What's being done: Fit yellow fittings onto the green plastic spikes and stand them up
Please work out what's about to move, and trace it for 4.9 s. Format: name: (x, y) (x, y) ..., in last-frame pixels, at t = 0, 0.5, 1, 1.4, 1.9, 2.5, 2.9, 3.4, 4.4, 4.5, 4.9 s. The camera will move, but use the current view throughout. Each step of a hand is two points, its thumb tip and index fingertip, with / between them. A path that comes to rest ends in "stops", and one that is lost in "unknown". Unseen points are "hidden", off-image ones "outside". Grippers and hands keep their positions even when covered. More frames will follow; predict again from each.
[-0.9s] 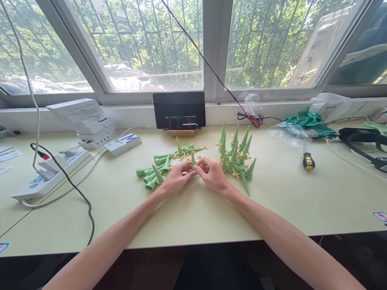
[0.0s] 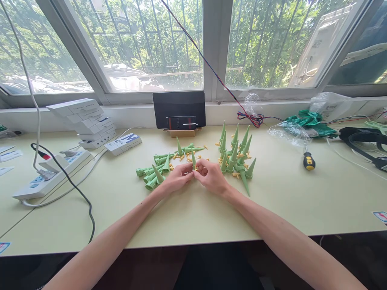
green plastic spike: (194, 161) (194, 161) (192, 162) (190, 165) (190, 170) stops
left hand: (200, 173)/(199, 176) (200, 173)/(198, 176) (198, 170)/(198, 165) (196, 168)/(191, 159) (195, 171)/(194, 167) (194, 170)/(192, 169) (183, 161)/(184, 159) (187, 167)/(189, 165) stops
right hand: (195, 172)/(198, 172) (195, 173)/(198, 172) (197, 167)/(197, 166) (200, 164)/(200, 167) (201, 166)/(200, 168) (201, 166)/(200, 169) (199, 167)/(202, 171) stops

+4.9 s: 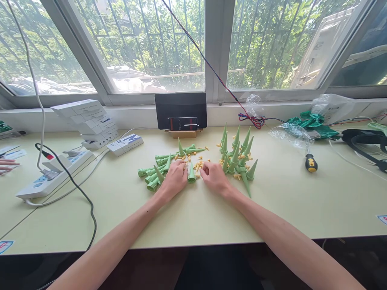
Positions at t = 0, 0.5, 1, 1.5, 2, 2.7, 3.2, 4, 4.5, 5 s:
green plastic spike: (192, 173) (192, 175) (192, 173) (192, 172) (192, 173) (191, 172) (192, 172) (190, 165) (188, 160) (189, 159)
left hand: (188, 168)/(191, 168) (192, 168)/(196, 165) (197, 171)/(202, 169) (197, 170)/(200, 168) (195, 170)/(195, 172) (197, 173)/(196, 173) (197, 173)/(198, 174) (193, 166)/(194, 162) (192, 164)/(193, 157) (193, 164)/(194, 157)
right hand: (202, 170)/(205, 176) (202, 164)/(201, 168) (201, 163)/(199, 165) (201, 163)/(202, 169) (202, 163)/(203, 166) (201, 162)/(203, 169) (201, 162)/(202, 167) (201, 161)/(204, 171) (201, 163)/(202, 165) (201, 164)/(202, 164)

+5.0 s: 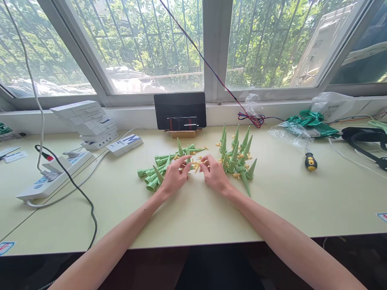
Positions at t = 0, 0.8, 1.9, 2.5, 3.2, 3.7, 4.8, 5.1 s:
left hand: (192, 164)/(193, 157) (193, 165)/(192, 152) (195, 167)/(195, 162) (195, 167)/(196, 162) stops
right hand: (200, 163)/(201, 164) (199, 165)/(200, 166) (197, 166)/(199, 167) (197, 166)/(199, 167) (198, 163)/(199, 171) (199, 161)/(201, 174) (197, 161)/(204, 180) (199, 160)/(203, 180)

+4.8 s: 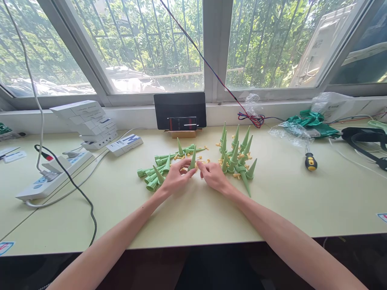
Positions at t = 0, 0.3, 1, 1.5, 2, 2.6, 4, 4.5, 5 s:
right hand: (197, 161)/(204, 180) (199, 160)/(203, 180) (197, 165)/(199, 170) (198, 161)/(201, 175) (196, 166)/(198, 167) (199, 162)/(202, 174) (198, 164)/(201, 172) (199, 161)/(201, 175) (197, 165)/(199, 168)

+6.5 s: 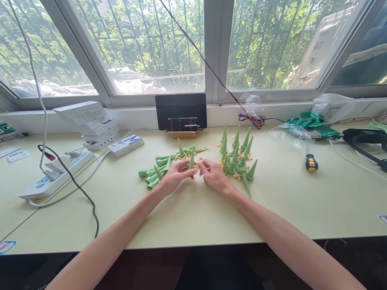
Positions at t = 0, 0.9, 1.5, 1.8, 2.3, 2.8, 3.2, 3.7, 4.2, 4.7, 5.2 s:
right hand: (198, 162)/(200, 172) (196, 167)/(198, 172) (196, 167)/(198, 173) (198, 168)/(199, 174) (199, 167)/(202, 177) (198, 164)/(200, 177) (196, 167)/(196, 171) (196, 172)/(202, 175) stops

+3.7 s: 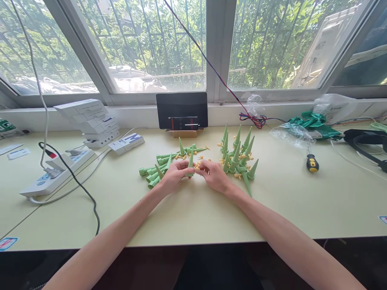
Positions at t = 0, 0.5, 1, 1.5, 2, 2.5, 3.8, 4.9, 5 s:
right hand: (197, 171)/(203, 174) (197, 172)/(205, 175) (198, 173)/(207, 175) (198, 173)/(205, 177) (197, 174)/(205, 178) (197, 174)/(202, 180) (195, 172)/(202, 181) (196, 164)/(200, 176) (197, 162)/(200, 175)

